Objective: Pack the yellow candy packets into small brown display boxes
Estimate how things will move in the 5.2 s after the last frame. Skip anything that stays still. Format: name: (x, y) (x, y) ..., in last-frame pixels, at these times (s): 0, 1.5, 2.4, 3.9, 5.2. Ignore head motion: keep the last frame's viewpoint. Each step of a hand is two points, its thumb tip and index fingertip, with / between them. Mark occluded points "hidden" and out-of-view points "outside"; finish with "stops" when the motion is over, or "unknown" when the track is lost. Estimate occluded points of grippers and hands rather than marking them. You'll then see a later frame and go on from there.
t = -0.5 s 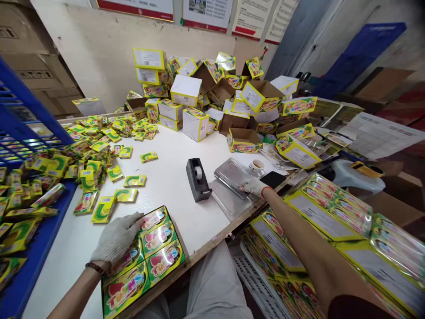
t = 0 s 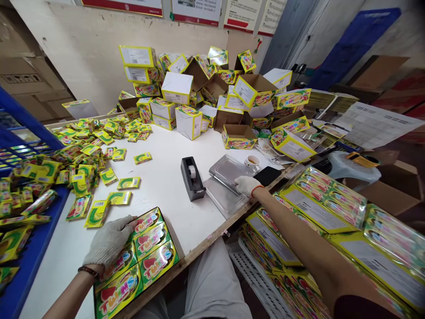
green and yellow candy display box: (135, 261) (144, 251) (140, 257) (142, 253) (141, 215)
clear plastic lid: hidden (144, 249) (139, 255) (141, 251) (140, 213)
left hand: (134, 220)/(137, 220) (138, 234)/(143, 221) (174, 242)/(166, 214) (165, 230)/(166, 214) (145, 250)/(158, 234)

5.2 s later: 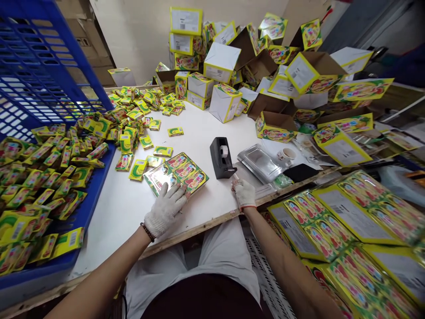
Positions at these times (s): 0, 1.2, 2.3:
left hand: (177, 207)/(188, 197) (182, 193)/(181, 187) (183, 208)/(187, 203)
right hand: (232, 179)/(232, 187) (194, 181)/(198, 187) unknown

